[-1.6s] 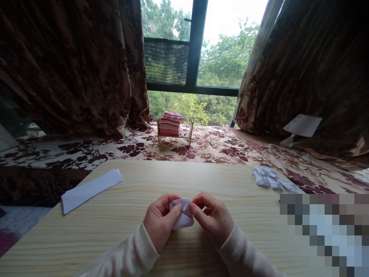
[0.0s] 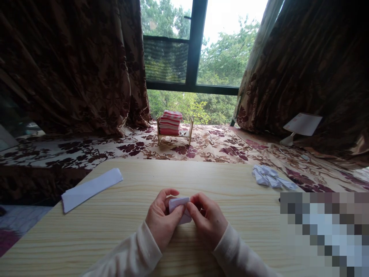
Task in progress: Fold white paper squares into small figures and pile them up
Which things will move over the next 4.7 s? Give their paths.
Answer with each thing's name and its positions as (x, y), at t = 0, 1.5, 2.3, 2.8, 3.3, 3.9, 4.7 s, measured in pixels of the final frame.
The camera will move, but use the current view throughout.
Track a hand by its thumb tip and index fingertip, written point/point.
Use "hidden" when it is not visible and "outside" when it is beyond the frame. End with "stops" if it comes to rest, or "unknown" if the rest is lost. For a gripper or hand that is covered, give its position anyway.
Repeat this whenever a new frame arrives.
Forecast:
small folded white paper: (180, 210) (182, 223) (180, 218) (183, 215) (183, 217) (184, 224) (186, 226)
left hand: (188, 205)/(179, 195) (187, 226)/(187, 231) (191, 215)/(185, 226) (190, 210)/(192, 224) (192, 210)/(191, 220) (189, 215)/(189, 230) (196, 216)/(192, 231)
right hand: (187, 203)/(189, 210) (196, 221)/(189, 226) (197, 218)/(187, 222) (197, 206)/(195, 215) (190, 207)/(193, 218) (187, 209)/(189, 221) (192, 205)/(200, 225)

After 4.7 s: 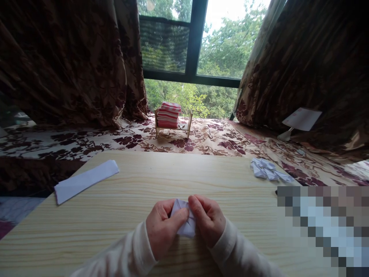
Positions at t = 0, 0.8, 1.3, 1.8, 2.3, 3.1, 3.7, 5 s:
small folded white paper: (184, 218) (188, 215) (191, 229) (184, 202) (184, 208) (180, 201) (179, 201) (178, 204)
left hand: (194, 208)/(190, 223) (190, 200)/(191, 215) (198, 219)/(195, 228) (187, 196)/(187, 200) (191, 204)/(189, 211) (185, 199)/(184, 210) (184, 198)/(182, 211) (186, 201)/(185, 212)
right hand: (190, 197)/(198, 217) (193, 197)/(194, 208) (189, 202)/(197, 219) (192, 204)/(193, 196) (191, 202)/(192, 205) (182, 205)/(181, 220) (182, 204)/(182, 217) (186, 202)/(190, 221)

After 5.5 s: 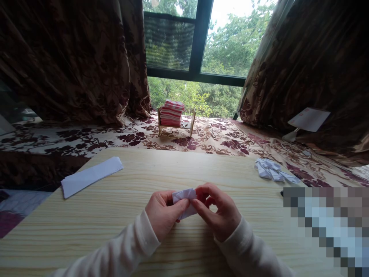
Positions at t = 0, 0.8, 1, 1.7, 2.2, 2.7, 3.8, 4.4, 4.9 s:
small folded white paper: (185, 203) (186, 208) (186, 208) (187, 211) (183, 209) (182, 208) (186, 216) (184, 199) (183, 197)
left hand: (192, 200)/(192, 204) (194, 207)/(191, 216) (194, 205)/(189, 215) (194, 208)/(192, 217) (189, 208)/(190, 215) (191, 198)/(187, 216) (197, 211)/(193, 224) (191, 196)/(191, 195) (191, 194)/(190, 196)
right hand: (194, 201)/(194, 198) (193, 206)/(196, 211) (191, 207)/(195, 213) (199, 206)/(196, 209) (199, 207)/(191, 210) (197, 210)/(189, 209) (195, 208)/(199, 216) (196, 200)/(193, 192) (198, 204)/(187, 194)

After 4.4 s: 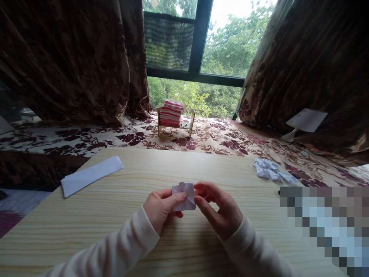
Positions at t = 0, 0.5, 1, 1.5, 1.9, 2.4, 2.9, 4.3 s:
small folded white paper: (184, 197) (183, 196) (185, 200) (186, 203) (187, 204) (188, 207) (187, 205) (208, 199)
left hand: (190, 194)/(190, 193) (190, 193)/(190, 194) (189, 193)/(191, 197) (194, 197)/(195, 198) (198, 201)/(198, 204) (197, 203)/(196, 212) (193, 202)/(191, 209) (219, 199)/(205, 207)
right hand: (195, 198)/(193, 191) (198, 202)/(187, 193) (199, 200)/(191, 197) (197, 199)/(194, 201) (197, 197)/(195, 201) (194, 196)/(194, 202) (194, 194)/(194, 203) (209, 185)/(204, 189)

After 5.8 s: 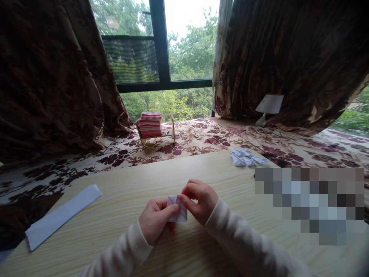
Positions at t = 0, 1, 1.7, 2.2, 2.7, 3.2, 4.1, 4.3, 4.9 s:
small folded white paper: (177, 208) (180, 211) (181, 209) (182, 215) (182, 218) (177, 205) (178, 196) (177, 198) (179, 204)
left hand: (183, 205)/(182, 216) (184, 203)/(181, 221) (182, 201)/(183, 215) (191, 207)/(188, 222) (190, 212)/(185, 226) (182, 202)/(181, 216) (185, 210)/(178, 220) (186, 210)/(180, 221) (177, 198)/(177, 205)
right hand: (182, 197)/(184, 203) (178, 197)/(181, 202) (181, 193)/(180, 198) (177, 199)/(182, 204) (177, 207)/(180, 208) (179, 193)/(182, 203) (178, 197)/(181, 204) (177, 195)/(180, 205) (179, 194)/(178, 201)

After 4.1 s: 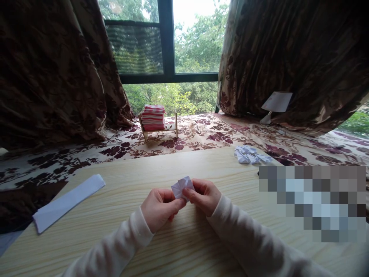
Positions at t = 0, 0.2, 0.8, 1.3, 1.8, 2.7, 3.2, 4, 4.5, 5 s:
small folded white paper: (183, 189) (182, 190) (184, 196) (183, 198) (176, 192) (177, 206) stops
left hand: (190, 202)/(183, 211) (191, 202)/(185, 212) (183, 190)/(181, 197) (187, 197)/(185, 209) (179, 187)/(178, 198) (177, 200)/(177, 215) (178, 200)/(177, 214) (190, 209)/(188, 213) (186, 206)/(188, 211) (184, 206)/(186, 213)
right hand: (183, 189)/(185, 196) (183, 187)/(185, 197) (184, 186)/(183, 193) (183, 187)/(187, 198) (180, 196)/(185, 204) (180, 191)/(181, 199) (180, 191)/(183, 200) (180, 195)/(184, 200) stops

